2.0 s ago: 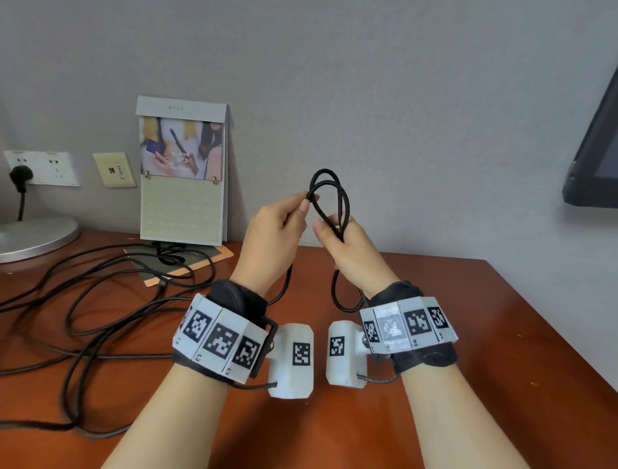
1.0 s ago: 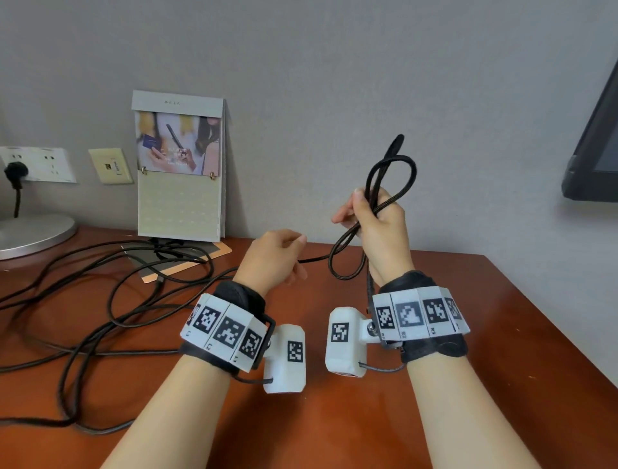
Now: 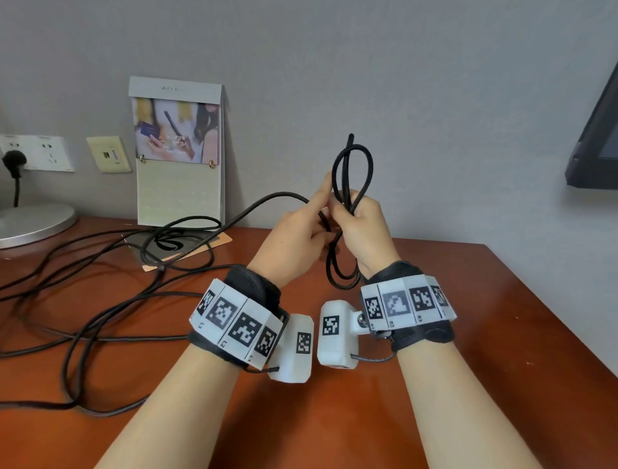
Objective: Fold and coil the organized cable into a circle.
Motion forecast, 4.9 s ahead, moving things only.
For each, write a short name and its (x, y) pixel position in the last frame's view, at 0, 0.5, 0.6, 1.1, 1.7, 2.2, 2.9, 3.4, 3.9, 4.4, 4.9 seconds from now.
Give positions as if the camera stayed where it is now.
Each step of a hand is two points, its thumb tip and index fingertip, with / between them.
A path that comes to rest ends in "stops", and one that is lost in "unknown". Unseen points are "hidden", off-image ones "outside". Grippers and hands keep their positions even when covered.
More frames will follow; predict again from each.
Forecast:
long black cable: (349, 205) (371, 199) (369, 199) (342, 210) (335, 213) (346, 209) (367, 203) (376, 198) (389, 195) (388, 193) (380, 197)
left hand: (325, 232)/(332, 168) (293, 194)/(280, 170) (284, 195)/(280, 189) (311, 182)/(332, 175) (306, 178)/(319, 174) (311, 174)/(320, 184) (325, 229)/(332, 234) (333, 235)/(338, 227) (335, 217)/(335, 216) (292, 215)/(291, 215) (340, 249)/(343, 241)
right hand: (328, 194)/(322, 207) (355, 187)/(349, 202) (352, 186)/(349, 198) (321, 198)/(314, 206) (308, 200)/(303, 209) (311, 207)/(316, 198) (338, 192)/(342, 186) (344, 190)/(351, 177) (371, 171)/(365, 181) (367, 174)/(361, 183) (358, 183)/(353, 187)

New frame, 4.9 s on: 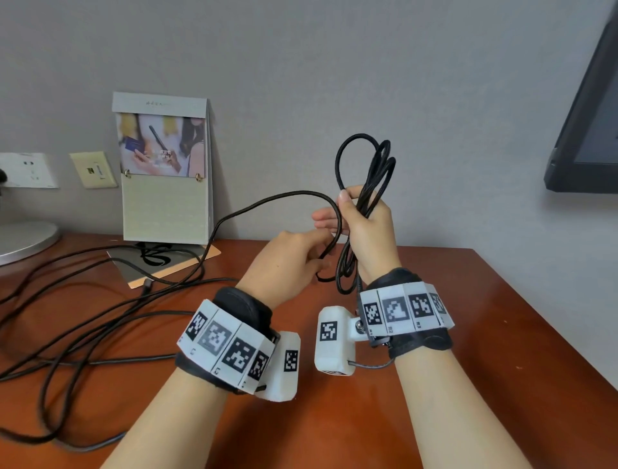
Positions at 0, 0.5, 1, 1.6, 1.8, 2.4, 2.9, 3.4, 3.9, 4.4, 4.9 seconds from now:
long black cable: (364, 208) (370, 204) (355, 210) (369, 203) (352, 210) (343, 216) (344, 216) (372, 207) (409, 200) (394, 197) (370, 205)
left hand: (327, 260)/(330, 252) (276, 208)/(266, 183) (266, 192)/(274, 199) (274, 211)/(277, 214) (282, 205)/(290, 215) (319, 231)/(321, 194) (317, 233)/(324, 194) (334, 254)/(342, 210) (320, 250)/(314, 249) (301, 245)/(305, 234) (294, 233)/(297, 189)
right hand: (342, 194)/(338, 198) (347, 191)/(342, 200) (335, 192)/(325, 204) (346, 183)/(350, 206) (329, 191)/(335, 215) (303, 212)/(313, 212) (305, 211)/(311, 215) (341, 186)/(345, 202) (395, 172)/(379, 186) (369, 174)/(361, 198) (339, 193)/(343, 214)

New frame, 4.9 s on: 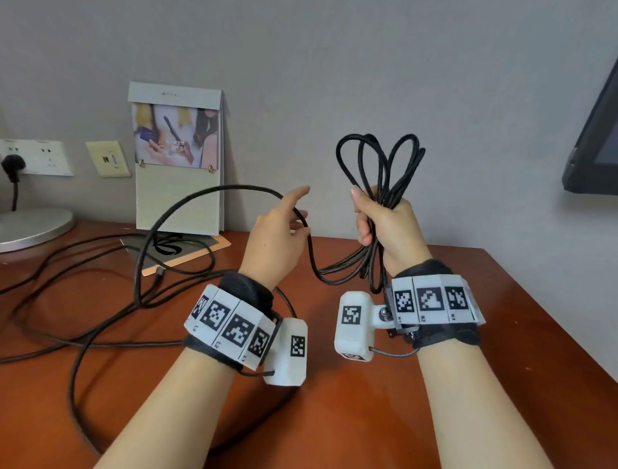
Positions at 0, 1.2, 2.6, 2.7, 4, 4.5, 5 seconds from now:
long black cable: (384, 200) (380, 205) (328, 225) (329, 225) (378, 205) (389, 208) (388, 205)
left hand: (306, 226)/(311, 182) (273, 206)/(273, 198) (309, 197)/(326, 176) (313, 196)/(328, 173) (309, 226)/(302, 209) (328, 236)/(355, 217) (323, 255)/(343, 250)
right hand: (353, 187)/(357, 208) (356, 187)/(358, 215) (289, 229)/(296, 228) (292, 229)/(298, 228) (347, 189)/(352, 207) (364, 194)/(351, 204) (363, 195)/(358, 202)

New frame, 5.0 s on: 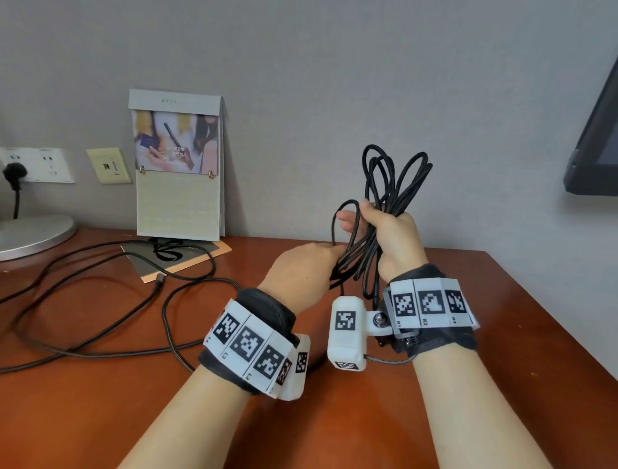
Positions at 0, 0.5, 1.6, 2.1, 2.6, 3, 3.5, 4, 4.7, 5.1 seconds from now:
long black cable: (388, 209) (379, 210) (334, 232) (365, 217) (397, 210) (395, 205) (382, 211) (363, 218) (367, 215) (353, 214)
left hand: (323, 260)/(344, 255) (316, 250)/(326, 264) (286, 191)/(289, 222) (318, 219)/(319, 234) (332, 265)/(334, 286) (314, 249)/(309, 269) (315, 246)/(309, 240) (317, 245)/(325, 242) (290, 240)/(303, 238) (290, 233)/(290, 206)
right hand: (363, 199)/(358, 207) (354, 198)/(360, 211) (297, 233)/(312, 245) (335, 214)/(341, 220) (370, 203)/(367, 220) (363, 199)/(375, 211) (350, 211)/(356, 215) (336, 220)/(336, 231) (340, 213)/(338, 216) (323, 213)/(325, 229)

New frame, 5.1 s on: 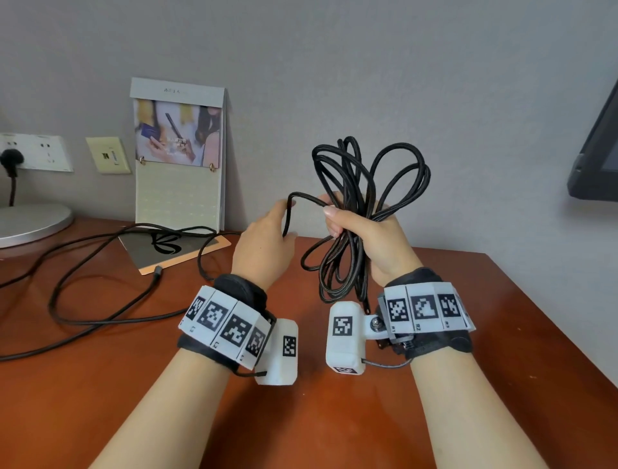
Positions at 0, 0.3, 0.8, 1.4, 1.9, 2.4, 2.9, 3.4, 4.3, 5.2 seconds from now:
long black cable: (357, 211) (356, 212) (351, 218) (357, 215) (408, 210) (415, 209) (406, 207) (396, 211) (399, 206) (324, 230)
left hand: (292, 229)/(293, 202) (284, 208)/(290, 211) (296, 211)/(310, 182) (325, 231)/(323, 172) (331, 261)/(343, 249) (325, 257)/(321, 261) (309, 243)/(306, 254) (329, 233)/(319, 198) (339, 255)/(342, 254) (291, 216)/(312, 198)
right hand: (327, 209)/(328, 226) (324, 213)/(332, 235) (318, 213)/(314, 216) (325, 214)/(328, 212) (379, 197)/(383, 199) (387, 195)/(382, 208) (379, 194)/(387, 220) (370, 201)/(367, 209) (372, 193)/(366, 197) (293, 239)/(301, 263)

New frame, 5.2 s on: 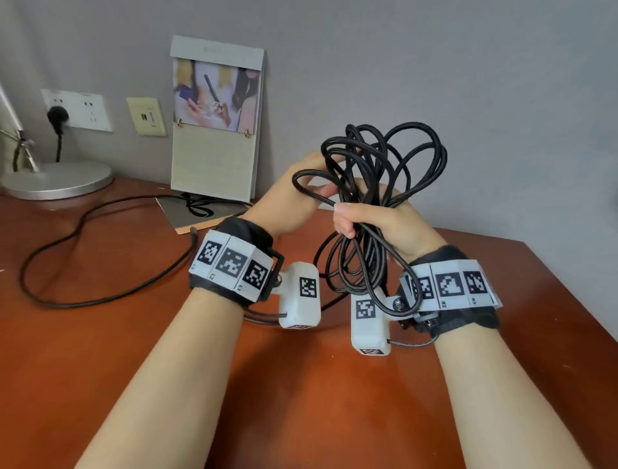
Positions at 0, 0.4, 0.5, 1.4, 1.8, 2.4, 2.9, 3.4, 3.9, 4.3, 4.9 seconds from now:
long black cable: (367, 198) (369, 194) (367, 193) (397, 184) (418, 178) (428, 172) (440, 174) (424, 175) (414, 174) (405, 177) (363, 196)
left hand: (332, 183)/(355, 166) (336, 180)/(364, 136) (339, 177)/(356, 134) (334, 153)/(344, 130) (353, 155)/(369, 133) (307, 160)/(326, 162) (341, 149)/(363, 144) (376, 173)/(385, 167) (381, 176)/(395, 164) (384, 160)/(365, 149) (410, 218)/(364, 113)
right hand: (335, 205)/(341, 230) (336, 203)/(340, 230) (335, 202)/(331, 225) (366, 182)/(364, 182) (391, 173)/(393, 170) (396, 157)/(395, 158) (407, 164)/(405, 167) (396, 161)/(396, 152) (380, 163)/(379, 154) (374, 169)/(374, 157) (342, 206)/(335, 185)

